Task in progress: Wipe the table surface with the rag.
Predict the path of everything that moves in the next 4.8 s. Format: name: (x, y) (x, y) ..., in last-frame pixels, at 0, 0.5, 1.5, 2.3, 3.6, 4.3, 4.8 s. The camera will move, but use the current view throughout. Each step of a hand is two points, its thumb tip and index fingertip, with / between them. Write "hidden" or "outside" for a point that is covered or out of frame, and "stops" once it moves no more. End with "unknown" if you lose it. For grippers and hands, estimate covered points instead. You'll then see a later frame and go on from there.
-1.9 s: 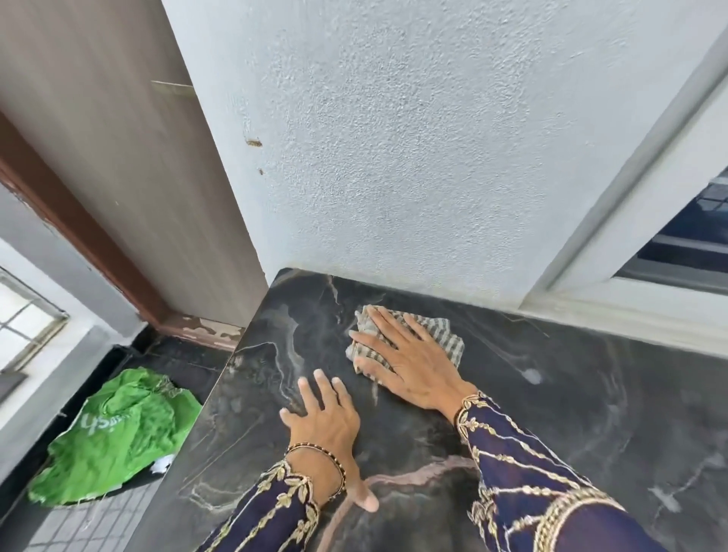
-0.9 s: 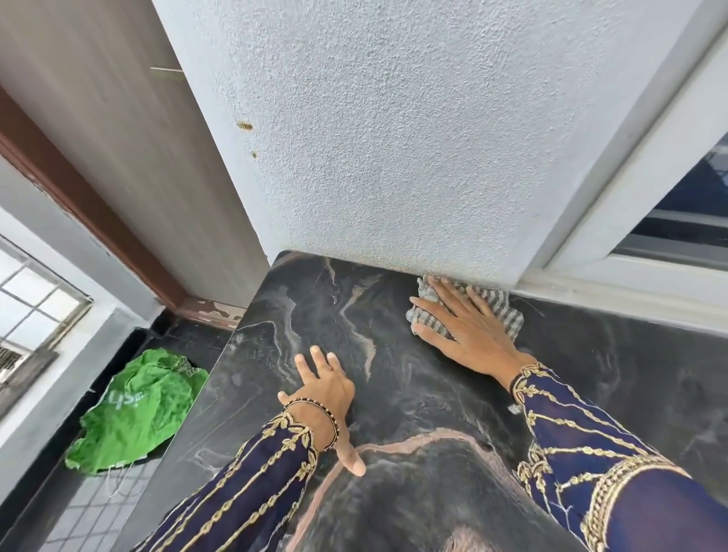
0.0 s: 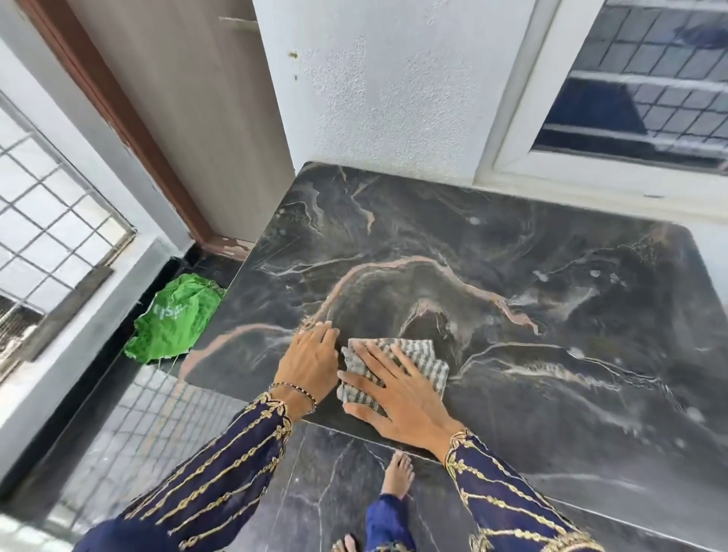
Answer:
grey striped rag: (392, 371) (434, 417) (465, 207) (523, 205) (540, 464) (563, 340) (560, 235)
left hand: (329, 350)/(337, 328) (383, 380)/(388, 374) (441, 269)/(407, 228) (438, 270)/(406, 230) (438, 413)/(443, 401) (519, 337)/(513, 320) (548, 298)/(499, 236)
right hand: (350, 400)/(342, 366) (393, 446)/(376, 408) (438, 215)/(428, 200) (492, 210)/(487, 193) (497, 493)/(476, 447) (530, 356)/(512, 325) (537, 235)/(516, 220)

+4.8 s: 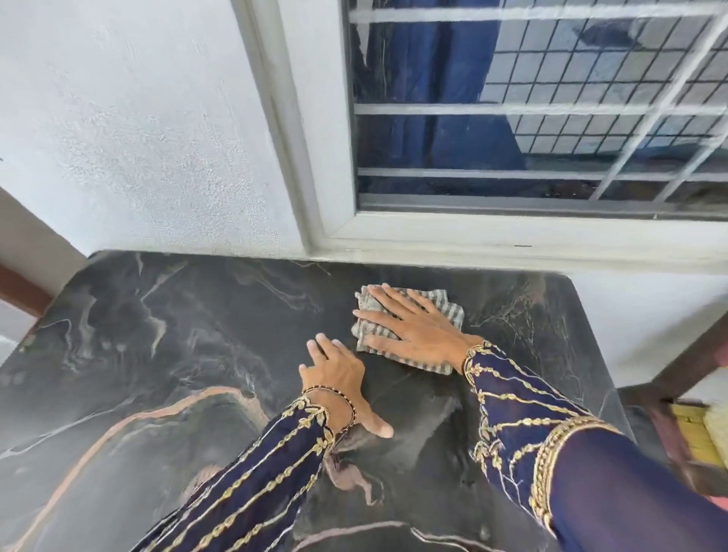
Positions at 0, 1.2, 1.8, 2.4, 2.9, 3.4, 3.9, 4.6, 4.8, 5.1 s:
grey striped rag: (407, 326) (458, 347) outside outside (505, 469) (494, 321) (514, 307) (549, 353) (567, 422) outside
left hand: (390, 434)/(332, 336) (390, 437)/(336, 357) outside outside (505, 523)/(486, 455) (491, 444)/(436, 349) (489, 445)/(433, 352) (495, 455)/(439, 375) (503, 458)/(472, 408) outside
right hand: (369, 337)/(356, 306) (415, 381)/(408, 338) outside outside (487, 519)/(465, 456) (477, 328)/(460, 296) (498, 310)/(483, 280) (537, 368)/(532, 331) (559, 461)/(550, 408) outside

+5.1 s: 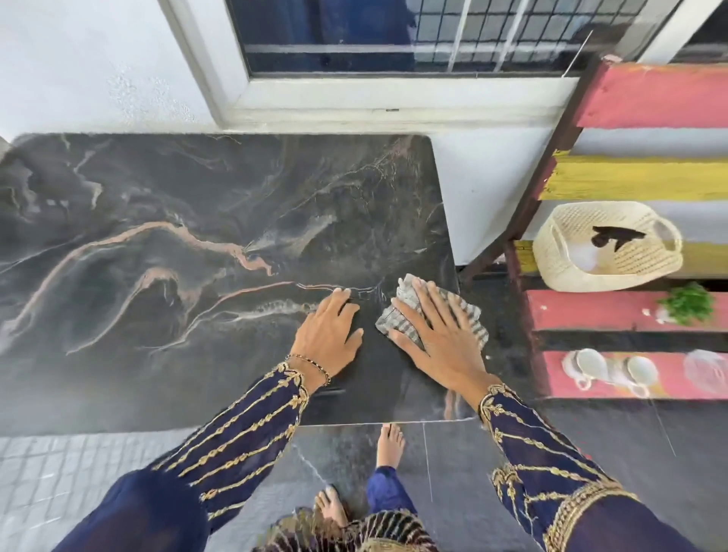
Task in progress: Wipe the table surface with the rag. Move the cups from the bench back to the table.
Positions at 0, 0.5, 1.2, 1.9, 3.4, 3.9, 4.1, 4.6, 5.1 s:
grey striped rag: (432, 318) (417, 407) (482, 363) (629, 269) (612, 261) stops
white cup: (586, 366) (586, 366) (586, 366) (586, 366) (584, 340) (473, 264) (352, 261) (131, 317) (110, 326)
white cup: (637, 372) (637, 372) (637, 372) (637, 372) (630, 345) (538, 268) (428, 268) (236, 312) (222, 309)
left hand: (360, 326)/(355, 303) (304, 390)/(304, 366) (449, 339)/(447, 328) (604, 292)/(599, 291) (582, 327)/(570, 322) (463, 251)/(457, 255) (333, 250)/(333, 254) (100, 306)/(113, 304) (73, 314)/(90, 312)
right hand: (398, 332)/(399, 297) (381, 437)/(368, 402) (525, 330)/(513, 315) (695, 232)/(672, 239) (616, 346)/(635, 327) (513, 271)/(544, 244) (398, 274)/(430, 239) (201, 325)/(240, 284) (185, 321)/(226, 283)

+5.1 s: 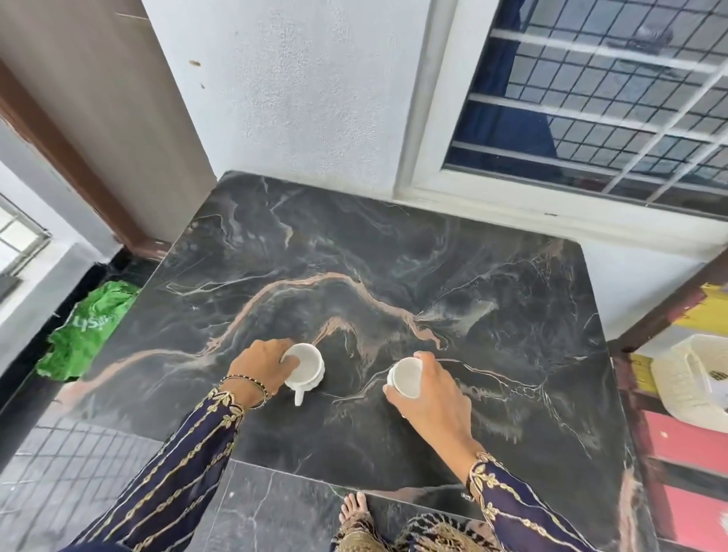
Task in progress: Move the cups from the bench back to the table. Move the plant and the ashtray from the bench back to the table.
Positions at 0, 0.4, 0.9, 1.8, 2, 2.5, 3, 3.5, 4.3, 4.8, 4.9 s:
small green potted plant: outside outside outside outside outside outside outside (659, 400) (404, 240) (352, 217) (347, 216)
clear glass ashtray: outside outside outside outside outside outside outside (705, 456) (498, 272) (492, 245) (491, 245)
left hand: (290, 354)/(294, 352) (287, 353)/(278, 348) (446, 343)/(430, 332) outside outside outside outside (670, 407)/(683, 384) (400, 237)/(407, 222) (349, 212)/(353, 200) (343, 211)/(348, 200)
right hand: (383, 385)/(415, 355) (379, 390)/(421, 355) (475, 390)/(503, 370) outside outside outside outside (666, 468)/(688, 412) (479, 287)/(491, 252) (471, 257)/(487, 229) (467, 256)/(487, 230)

